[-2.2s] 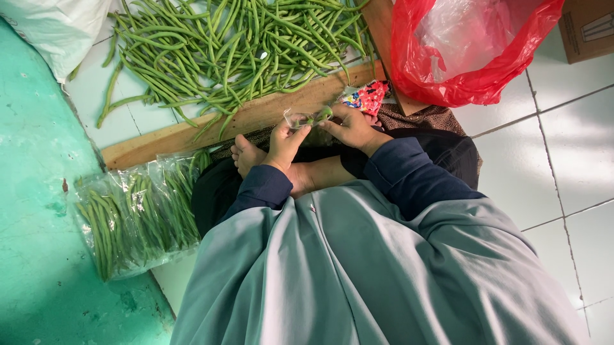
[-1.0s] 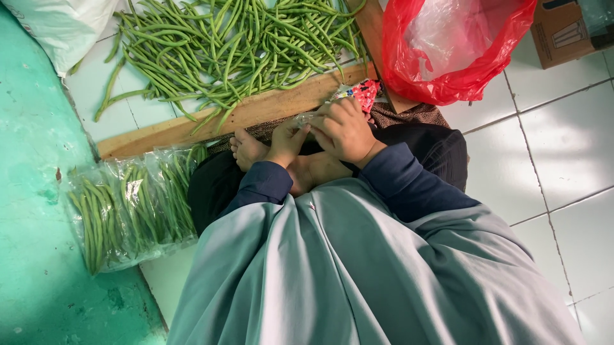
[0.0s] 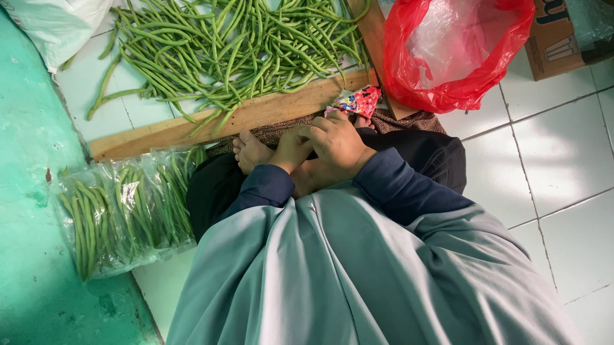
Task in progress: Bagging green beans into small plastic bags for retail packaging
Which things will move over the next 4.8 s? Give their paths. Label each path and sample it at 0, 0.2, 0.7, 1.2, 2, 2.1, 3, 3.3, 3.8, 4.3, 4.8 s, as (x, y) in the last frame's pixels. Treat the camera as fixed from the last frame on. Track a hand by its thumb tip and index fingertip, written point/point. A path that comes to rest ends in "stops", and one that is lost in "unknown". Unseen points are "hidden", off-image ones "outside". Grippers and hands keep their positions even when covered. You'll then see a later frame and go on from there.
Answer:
clear plastic bag filled with green beans: (307, 140) (309, 138) (307, 117) (304, 120) (302, 120) (303, 120) (310, 107) (313, 108) (315, 113) stops
left hand: (316, 138)/(318, 134) (316, 141)/(314, 148) (312, 121)/(308, 116) (320, 133)/(315, 123) (313, 125)/(306, 121) (314, 124)/(307, 120) (314, 123)/(312, 118) (311, 121)/(309, 114) (314, 117)/(313, 117) (308, 118)/(308, 115) (309, 122)/(307, 116)
right hand: (307, 134)/(312, 135) (315, 131)/(317, 132) (328, 123)/(338, 98) (320, 136)/(323, 124) (325, 126)/(322, 118) (324, 128)/(322, 118) (328, 113)/(325, 112) (324, 121)/(324, 113) stops

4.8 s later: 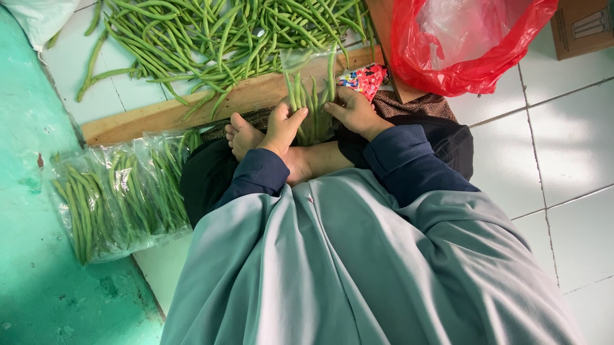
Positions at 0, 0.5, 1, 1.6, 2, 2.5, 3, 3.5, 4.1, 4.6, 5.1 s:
clear plastic bag filled with green beans: (310, 98) (320, 114) (329, 149) (328, 133) (338, 127) (299, 107) (260, 111) (150, 174) (162, 172) stops
left hand: (308, 108)/(306, 101) (314, 116)/(309, 112) (316, 136)/(319, 135) (321, 146)/(324, 134) (333, 150)/(335, 138) (307, 129)/(307, 124) (260, 141)/(260, 138) (153, 203)/(152, 200) (157, 208)/(143, 197) (236, 192)/(226, 180) (297, 154)/(297, 134)
right hand: (324, 103)/(326, 98) (322, 117)/(323, 113) (335, 135)/(332, 124) (331, 93)/(337, 99) (355, 72)/(360, 75) (343, 98)/(338, 99) (280, 132)/(280, 128) (179, 189)/(176, 181) (259, 107)/(250, 116) (217, 179)/(211, 174) (369, 109)/(366, 97)

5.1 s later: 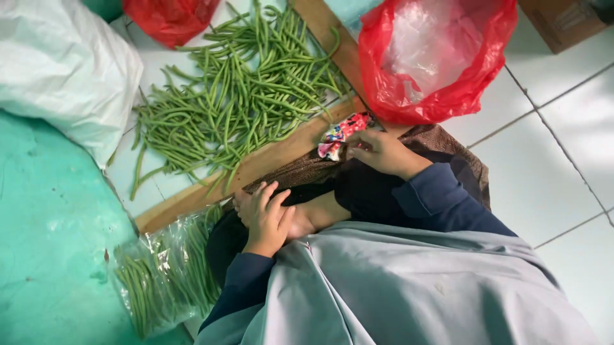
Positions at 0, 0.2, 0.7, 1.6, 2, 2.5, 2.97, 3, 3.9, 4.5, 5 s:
small clear plastic bag: hidden hidden hidden hidden hidden hidden hidden hidden (375, 44) (281, 180) (237, 170)
left hand: (293, 207)/(289, 190) (329, 175)/(329, 159) (380, 129)/(385, 112) (350, 156)/(359, 148) (333, 178)/(337, 169) (356, 156)/(361, 142) (383, 110)/(387, 91) (382, 110)/(386, 91) (323, 151)/(326, 138) (274, 170)/(279, 163) (205, 177)/(213, 162)
right hand: (350, 153)/(346, 142) (351, 129)/(351, 121) (393, 78)/(403, 67) (394, 79)/(392, 81) (407, 67)/(409, 67) (400, 75)/(395, 76) (386, 76)/(395, 59) (384, 78)/(394, 60) (386, 43)/(386, 49) (299, 172)/(300, 171) (295, 184)/(295, 177)

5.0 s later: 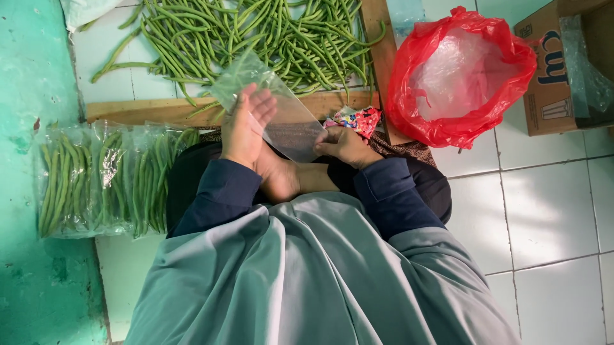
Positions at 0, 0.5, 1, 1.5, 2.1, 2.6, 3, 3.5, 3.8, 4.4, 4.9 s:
small clear plastic bag: (269, 107) (265, 107) (324, 121) (332, 125) (334, 107) (316, 111) (299, 99) (271, 37) (274, 34) (271, 37) (227, 6)
left hand: (242, 95)/(256, 85) (255, 100)/(259, 97) (311, 127)/(306, 132) (312, 138)/(312, 138) (286, 120)/(287, 117) (266, 104)/(264, 116) (249, 100)/(240, 89) (304, 89)/(299, 77) (307, 84)/(302, 77) (307, 80)/(303, 83) (217, 38)/(221, 12)
right hand: (311, 149)/(312, 143) (325, 130)/(327, 121) (334, 134)/(336, 129) (327, 137)/(332, 136) (396, 86)/(388, 85) (377, 96)/(368, 100) (363, 94)/(352, 94) (317, 77)/(318, 61) (323, 78)/(310, 66) (320, 81)/(309, 75) (339, 53)/(335, 52)

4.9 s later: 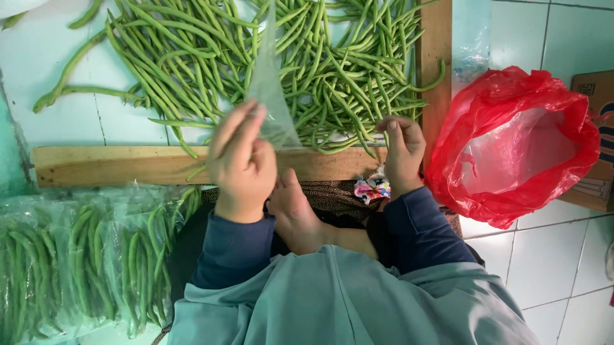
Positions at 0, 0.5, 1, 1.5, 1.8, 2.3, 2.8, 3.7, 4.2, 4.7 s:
small clear plastic bag: (269, 91) (130, 97) (201, 96) (256, 141) (287, 189) (327, 224) (335, 227) (355, 214) (361, 245) (350, 302)
green bean: hidden hidden (396, 79) (394, 117) (392, 179) (366, 282) (371, 272) (353, 223) (357, 260) (347, 316)
left hand: (247, 133)/(262, 109) (131, 141)/(126, 113) (228, 121)/(235, 99) (268, 149)/(280, 130) (274, 190)/(291, 175) (330, 234)/(350, 222) (345, 230)/(360, 221) (335, 206)/(362, 193) (332, 242)/(363, 231) (323, 297)/(355, 290)
right hand: (393, 121)/(388, 118) (369, 73)/(370, 47) (399, 101)/(405, 82) (395, 146)/(402, 130) (406, 202)/(406, 187) (393, 301)/(391, 289) (385, 286)/(382, 270) (349, 170)/(345, 163) (355, 170)/(357, 170) (363, 183)/(369, 179)

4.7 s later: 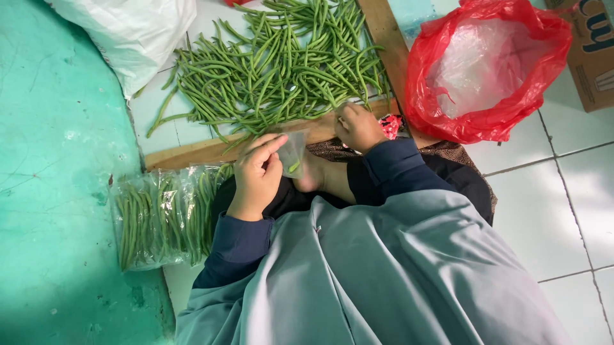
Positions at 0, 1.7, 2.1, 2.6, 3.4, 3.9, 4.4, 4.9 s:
small clear plastic bag: (292, 153) (279, 173) (258, 180) (263, 180) (277, 165) (282, 138) (270, 137) (275, 161)
green bean: (332, 101) (277, 177) (256, 183) (261, 178) hidden hidden hidden hidden
green bean: hidden (341, 133) (340, 131) (350, 174) (275, 174) hidden hidden hidden
long green bean: hidden hidden hidden hidden hidden hidden (372, 93) (373, 77)
left hand: (273, 152)/(286, 136) (257, 169)/(274, 155) (237, 182)/(249, 166) (249, 174)/(256, 156) (259, 159)/(272, 141) (265, 139)/(278, 120) (254, 143)/(263, 124) (257, 160)/(267, 142)
right hand: (335, 120)/(336, 114) (346, 153)/(335, 152) (338, 144)/(333, 137) (365, 184)/(358, 168) (367, 109)/(365, 103) (373, 107)/(376, 105) (377, 101)/(382, 98) (396, 71)/(398, 68)

